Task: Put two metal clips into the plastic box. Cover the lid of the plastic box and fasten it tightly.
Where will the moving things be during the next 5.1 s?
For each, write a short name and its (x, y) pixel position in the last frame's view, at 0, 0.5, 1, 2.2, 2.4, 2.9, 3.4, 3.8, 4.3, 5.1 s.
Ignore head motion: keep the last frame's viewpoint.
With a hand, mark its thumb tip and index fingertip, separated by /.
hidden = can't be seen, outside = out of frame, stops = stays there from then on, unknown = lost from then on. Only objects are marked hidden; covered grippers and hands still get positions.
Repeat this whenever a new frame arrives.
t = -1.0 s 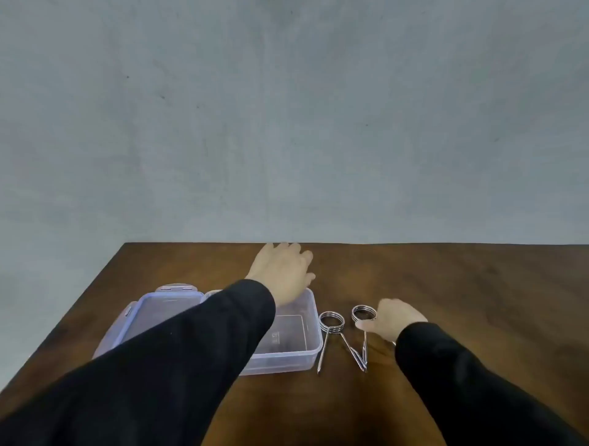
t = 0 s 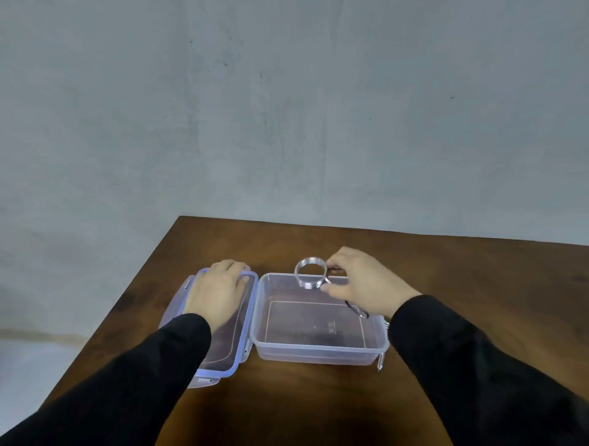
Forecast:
metal spring clip: (329, 280) (294, 325) stops
metal spring clip: (386, 338) (386, 338) (386, 338) (408, 325) (415, 287) (296, 317) (290, 323) stops
left hand: (241, 277)/(245, 268) (240, 300)/(245, 285) (239, 302)/(245, 286) (239, 302)/(243, 289) (240, 302)/(244, 289) (238, 302)/(243, 290) (240, 302)/(243, 289) (240, 302)/(243, 289) (236, 300)/(241, 290) (203, 379)/(206, 379)
right hand: (320, 285)/(323, 272) (287, 326)/(285, 310) (298, 300)/(300, 288) (404, 328)/(411, 334) (406, 287)/(414, 295) (289, 323)/(289, 308) (283, 328)/(281, 311) (281, 331)/(281, 308) (288, 290)/(287, 282) (260, 329)/(258, 314)

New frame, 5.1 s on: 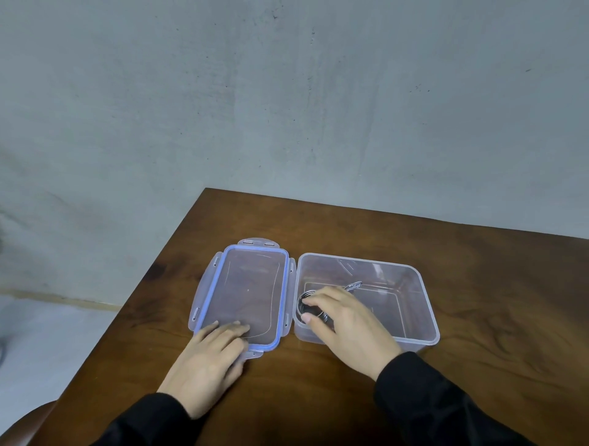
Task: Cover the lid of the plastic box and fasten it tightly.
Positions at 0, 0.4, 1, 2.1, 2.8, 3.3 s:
clear plastic lid with blue rim: (244, 295) (264, 240) (369, 275) (364, 295) stops
left hand: (242, 357)/(243, 356) (209, 252)/(213, 248) (296, 242)/(285, 268) (299, 267)/(290, 265) (310, 287)/(297, 264) (320, 288)/(312, 258)
right hand: (306, 311)/(301, 295) (349, 261)/(352, 234) (454, 265)/(440, 285) (434, 285)/(439, 281) (430, 293)/(417, 290) (416, 282)/(431, 255)

